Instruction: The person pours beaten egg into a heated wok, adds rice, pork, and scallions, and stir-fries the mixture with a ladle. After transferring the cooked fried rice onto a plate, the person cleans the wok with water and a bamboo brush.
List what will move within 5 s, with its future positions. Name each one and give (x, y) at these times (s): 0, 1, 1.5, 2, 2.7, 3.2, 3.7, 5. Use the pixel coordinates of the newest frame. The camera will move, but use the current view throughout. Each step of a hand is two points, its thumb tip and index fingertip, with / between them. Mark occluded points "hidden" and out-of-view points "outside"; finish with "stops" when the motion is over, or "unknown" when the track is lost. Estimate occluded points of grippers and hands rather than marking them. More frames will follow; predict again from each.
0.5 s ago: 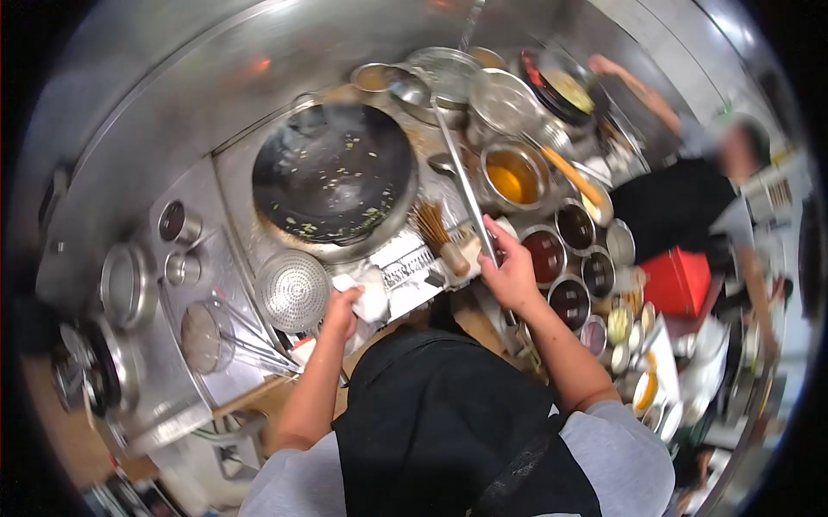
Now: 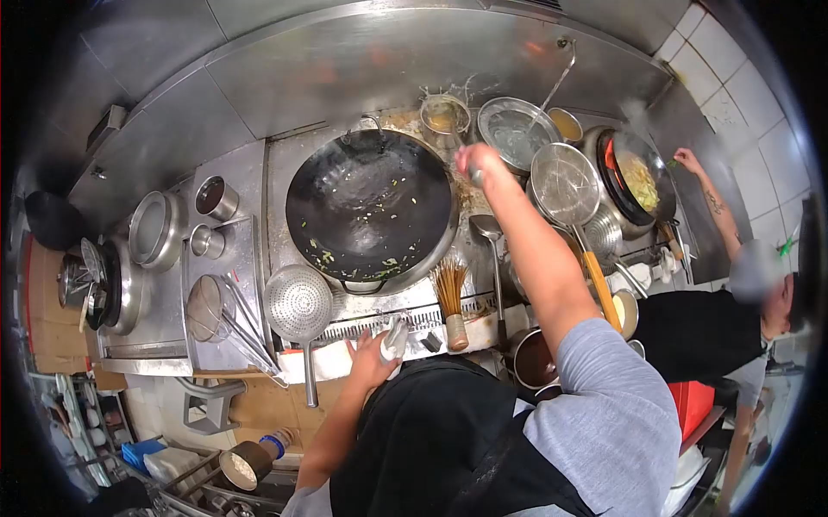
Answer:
long steel ladle: (462, 146) (528, 169) (468, 269) (440, 165) (533, 161) (459, 269) (334, 252) (260, 278)
bamboo wok brush: (452, 305) (452, 305) (452, 305) (452, 305) (452, 305) (452, 305) (451, 299) (390, 151)
left hand: (400, 363)/(387, 333) (375, 330)/(367, 293) (375, 322)/(373, 290) (384, 360)/(366, 329) (392, 365)/(381, 346) (439, 365)/(443, 341) (353, 332)/(345, 311) (261, 422)/(244, 396)
right hand: (470, 152)/(466, 147) (571, 207)/(567, 207) (554, 363)/(528, 339) (462, 263)/(467, 230) (580, 192)/(572, 191) (530, 341)/(501, 336) (448, 329)/(459, 304) (447, 184)/(437, 158)

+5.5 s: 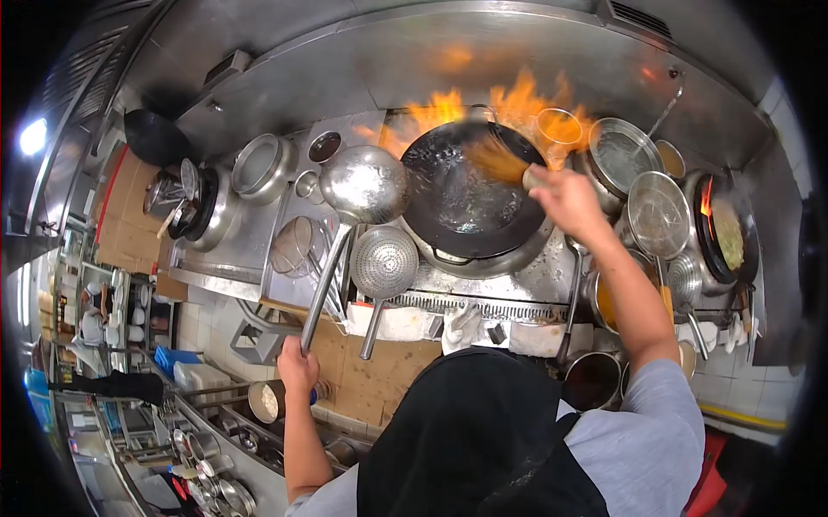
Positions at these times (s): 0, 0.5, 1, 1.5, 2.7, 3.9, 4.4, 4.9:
long steel ladle: (342, 237) (321, 264) (365, 269) (381, 286) stops
large black wok: (474, 189) (474, 189) (474, 189) (474, 189) (472, 187) (500, 200) (446, 219) (473, 193)
bamboo wok brush: (510, 167) (454, 208) (444, 171) (448, 157) (546, 314) (502, 197) (665, 108) (436, 216)
white cloth: (461, 328) (461, 328) (461, 328) (461, 328) (428, 261) (425, 266) (394, 288) (443, 288)
left hand: (306, 352)/(303, 345) (308, 351)/(306, 348) (390, 351)/(386, 348) (427, 348)/(398, 325) (429, 245)/(437, 246) (434, 286)/(424, 261) (402, 281)/(398, 274) (442, 273)/(439, 268)
right hand: (536, 191)/(536, 171) (497, 211)/(485, 211) (461, 192)/(461, 184) (444, 185)/(450, 174) (536, 360)/(551, 340) (492, 238)/(517, 210) (645, 128)/(669, 116) (470, 235)/(462, 216)

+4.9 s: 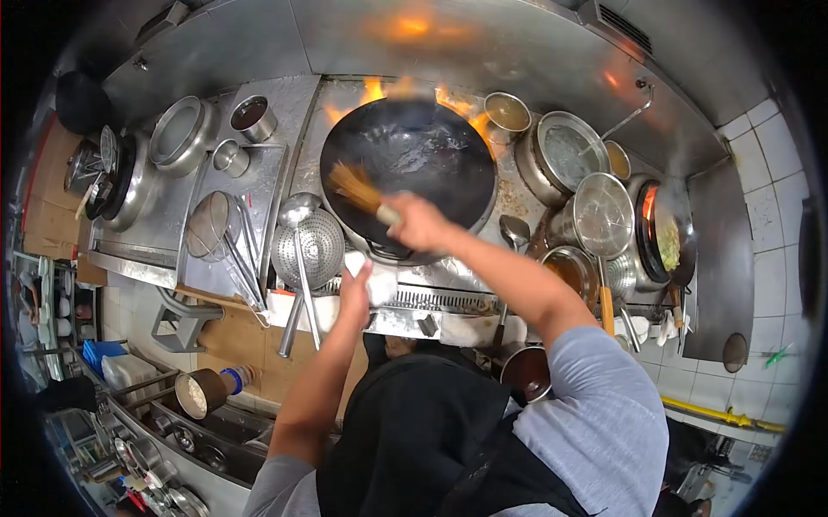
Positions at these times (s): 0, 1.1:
long steel ladle: (300, 256) (300, 280)
bamboo wok brush: (366, 198) (467, 295)
white cloth: (371, 278) (394, 316)
left hand: (371, 263)/(367, 256) (328, 354)/(330, 355)
right hand: (403, 223)/(396, 201) (430, 380)/(441, 372)

